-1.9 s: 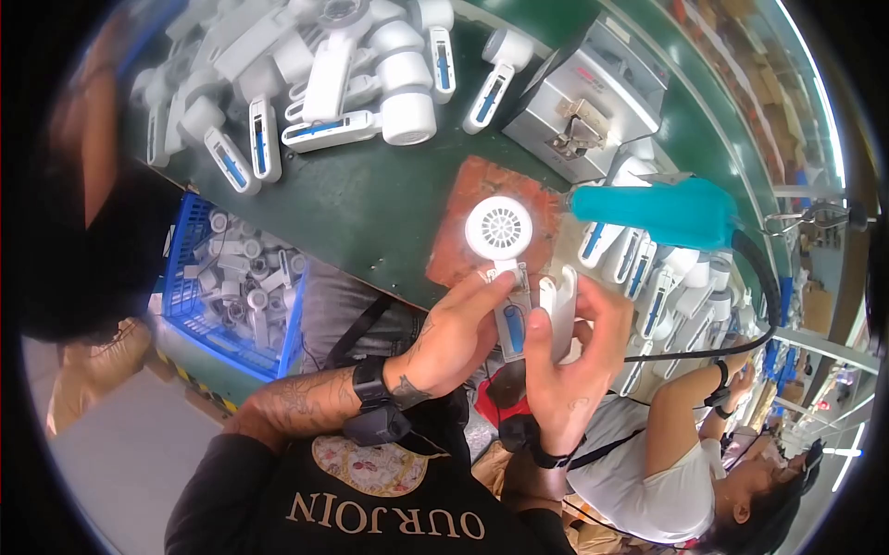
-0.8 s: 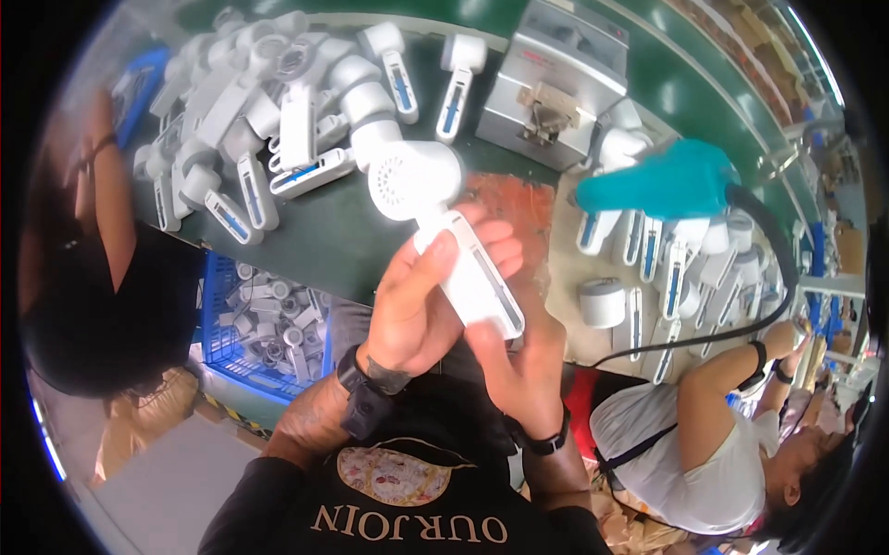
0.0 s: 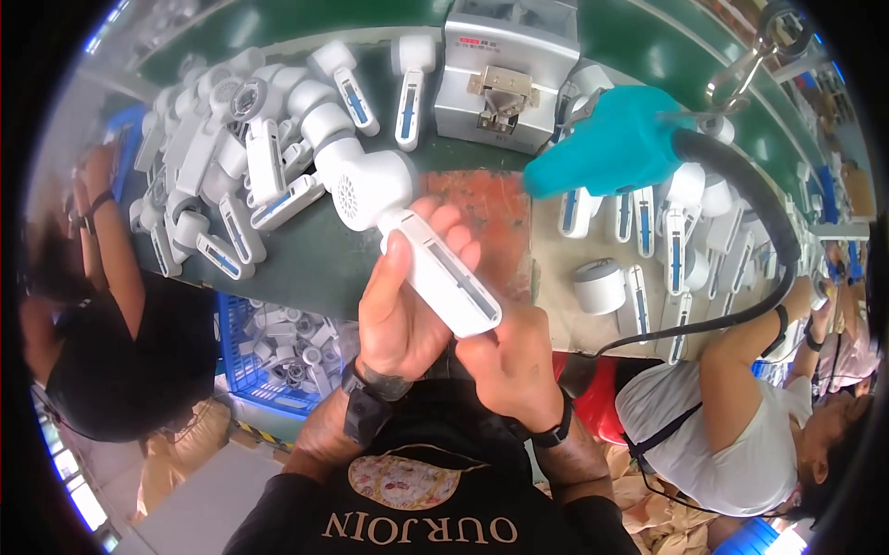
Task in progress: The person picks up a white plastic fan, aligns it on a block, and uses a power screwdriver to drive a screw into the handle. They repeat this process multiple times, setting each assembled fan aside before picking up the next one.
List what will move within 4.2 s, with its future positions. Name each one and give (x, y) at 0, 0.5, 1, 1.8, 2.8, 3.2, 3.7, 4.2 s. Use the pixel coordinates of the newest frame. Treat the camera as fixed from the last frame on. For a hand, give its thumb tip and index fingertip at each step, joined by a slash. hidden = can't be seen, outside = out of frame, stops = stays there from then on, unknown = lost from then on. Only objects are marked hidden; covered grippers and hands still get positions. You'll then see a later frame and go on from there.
teal power screwdriver: (611, 147) (611, 147) (611, 147) (611, 147) (641, 370) (695, 309) (652, 225) (605, 224)
white plastic handheld fan: (413, 239) (416, 227) (411, 219) (511, 207) (521, 239) (534, 275) (519, 250) (512, 257)
left hand: (385, 239)/(428, 200) (385, 226)/(428, 189) (403, 227)/(426, 182) (487, 252)/(490, 225) (509, 259)/(516, 225) (520, 286)/(529, 251) (497, 270)/(509, 218) (497, 270)/(490, 241)
right hand: (456, 317)/(465, 321) (435, 309)/(457, 302) (475, 294)/(483, 269) (552, 218)/(586, 185) (663, 387)/(635, 277) (745, 363)/(661, 221) (725, 341)/(628, 163) (689, 338)/(595, 170)

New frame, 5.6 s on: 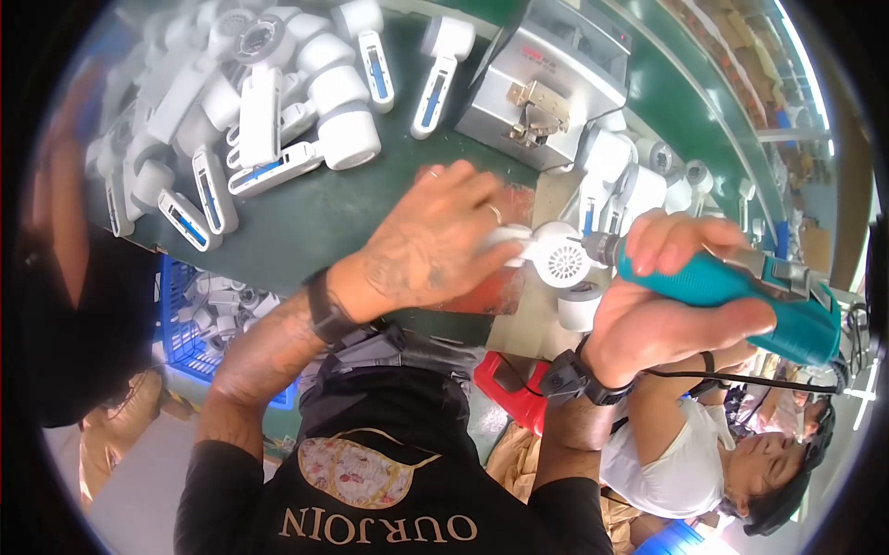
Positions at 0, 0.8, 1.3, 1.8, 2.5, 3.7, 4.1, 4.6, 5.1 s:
teal power screwdriver: (725, 289) (661, 79) (693, 233) (663, 238) (653, 84) (706, 191) (671, 284) (651, 266) (660, 402)
white plastic handheld fan: (525, 244) (520, 253) (530, 252) (526, 252) (521, 256) (521, 246) (516, 250) (500, 238) (129, 118)
left hand: (499, 256)/(497, 227) (513, 278)/(518, 230) (511, 272)/(515, 230) (511, 270)/(523, 231) (499, 260)/(512, 227) (502, 257)/(519, 223) (495, 260)/(512, 229) (493, 262)/(522, 221) (141, 127)/(138, 103)
right hand: (769, 345)/(707, 224) (638, 45)/(589, 48) (712, 232)/(634, 167) (666, 235)/(606, 197) (628, 58)/(584, 62) (697, 159)/(639, 127) (660, 293)/(615, 219) (628, 262)/(598, 227) (688, 420)/(660, 379)

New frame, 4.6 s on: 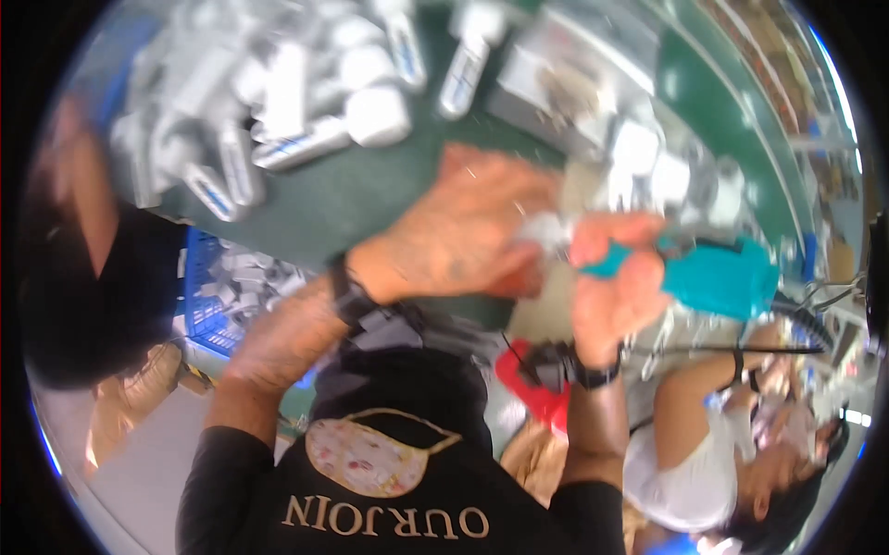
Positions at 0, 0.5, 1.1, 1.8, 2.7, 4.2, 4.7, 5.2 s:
teal power screwdriver: (681, 271) (677, 418) (671, 452) (687, 418) (699, 283) (716, 116) (705, 139) (694, 207)
white plastic handheld fan: (536, 230) (175, 90) hidden hidden hidden hidden hidden hidden
white plastic handheld fan: (628, 164) (628, 164) (628, 164) (589, 169) (553, 264) (569, 230) (560, 233) (559, 238)
left hand: (527, 254)/(558, 215) (187, 99)/(185, 77) (692, 266)/(673, 237) (610, 216)/(592, 193) (538, 274)/(546, 241) (546, 246)/(563, 206) (538, 239)/(555, 204) (540, 240)/(556, 213)
right hand: (658, 262)/(631, 227) (703, 430)/(680, 385) (646, 476)/(637, 396) (668, 441)/(655, 366) (718, 323)/(652, 202) (709, 89)/(656, 72) (682, 114)/(632, 102) (681, 196)/(644, 169)

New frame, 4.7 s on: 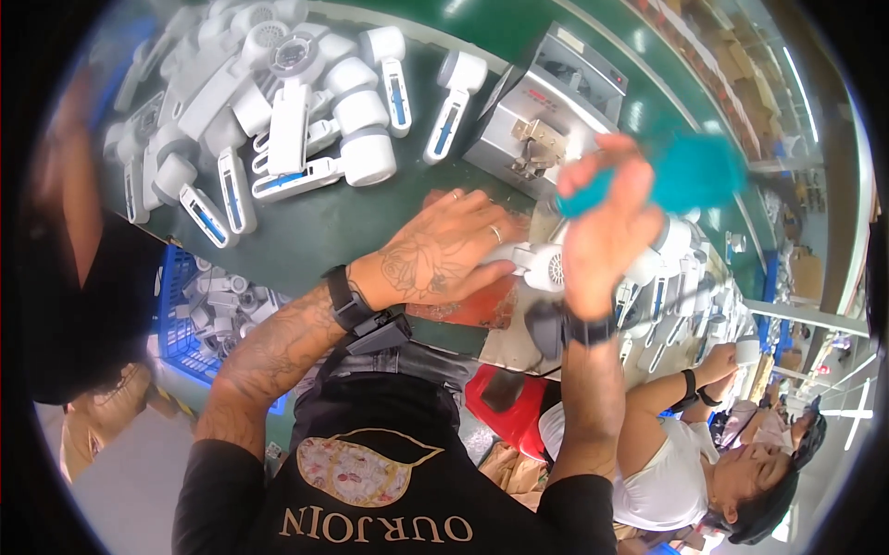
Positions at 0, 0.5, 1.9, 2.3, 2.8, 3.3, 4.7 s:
teal power screwdriver: (656, 179) (644, 238) (645, 290) (647, 269) (628, 386) (622, 385) (641, 348)
white plastic handheld fan: (520, 259) (521, 262) (522, 264) (523, 247) (485, 232) hidden (524, 284)
white plastic handheld fan: hidden hidden hidden hidden hidden (601, 198) (534, 286)
left hand: (502, 268)/(517, 236) (504, 270)/(518, 244) (496, 269)/(520, 239) (502, 256)/(533, 221) (449, 248)/(450, 192) (168, 54)/(162, 23) (498, 293)/(524, 264)
right hand: (635, 160)/(592, 146) (632, 231)/(600, 205) (639, 291)/(604, 241) (628, 267)/(583, 242) (674, 420)/(643, 349) (613, 401)/(589, 341) (636, 364)/(601, 294)

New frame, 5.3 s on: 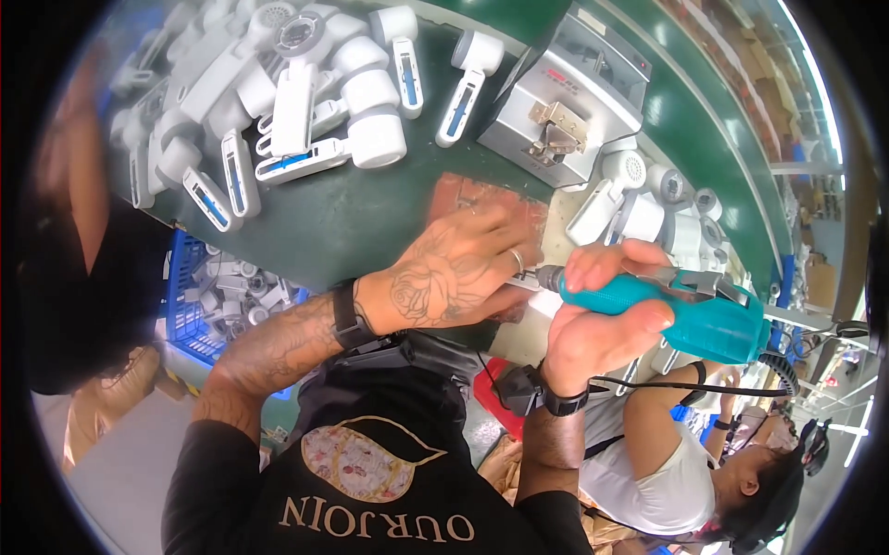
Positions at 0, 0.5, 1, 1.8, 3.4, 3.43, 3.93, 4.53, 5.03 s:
teal power screwdriver: (664, 308) (663, 308) (662, 317) (699, 153) (688, 151) (683, 133) (695, 229) (659, 114) (670, 284)
white plastic handheld fan: (526, 284) (525, 288) (524, 295) (533, 256) (531, 249) (529, 246) (534, 251) (522, 245) (535, 250)
left hand: (518, 293)/(535, 260) (513, 294)/(506, 269) (508, 301)/(511, 271) (518, 271)/(532, 229) (517, 261)/(527, 226) stops
right hand: (676, 330)/(625, 234) (652, 325)/(620, 221) (648, 336)/(615, 226) (696, 127)/(647, 105) (665, 126)/(628, 110) (663, 104)/(628, 92) (684, 181)/(638, 155) (619, 89)/(590, 92) (660, 277)/(627, 218)

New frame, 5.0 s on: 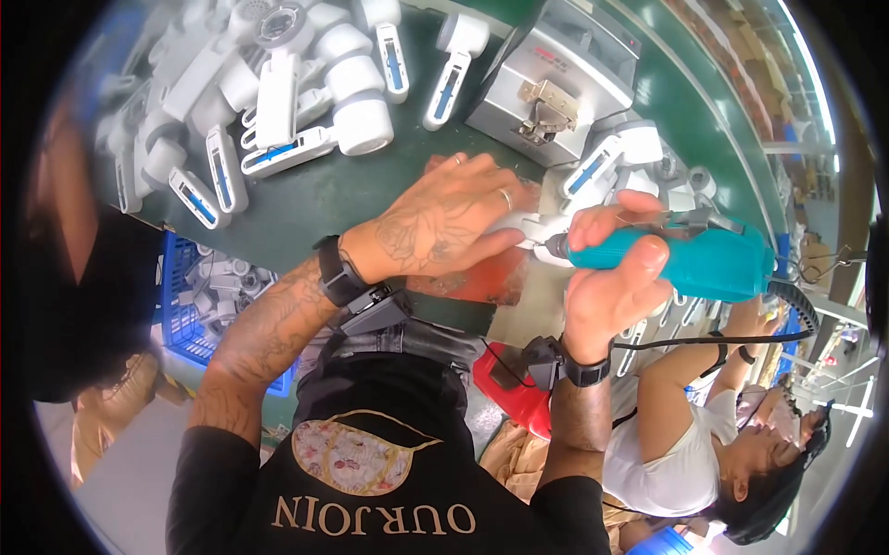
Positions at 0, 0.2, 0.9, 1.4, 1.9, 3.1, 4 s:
teal power screwdriver: (672, 259) (661, 256) (651, 374) (621, 429) (647, 479) (666, 407) (696, 401)
white plastic handheld fan: (531, 229) (529, 232) (475, 244) hidden hidden hidden hidden
white plastic handheld fan: hidden hidden (593, 314) (593, 314) (603, 327) (562, 277) (558, 265)
left hand: (509, 241)/(524, 201) (513, 237)/(530, 207) (439, 262)/(437, 228) (154, 58)/(144, 34) (603, 346)/(621, 313) (556, 321)/(566, 299) (536, 287)/(538, 263)
right hand: (662, 252)/(624, 193) (650, 250)/(613, 204) (721, 429)/(694, 348) (595, 454)/(583, 362) (622, 502)/(628, 430) (650, 433)/(637, 356) (711, 431)/(687, 346)

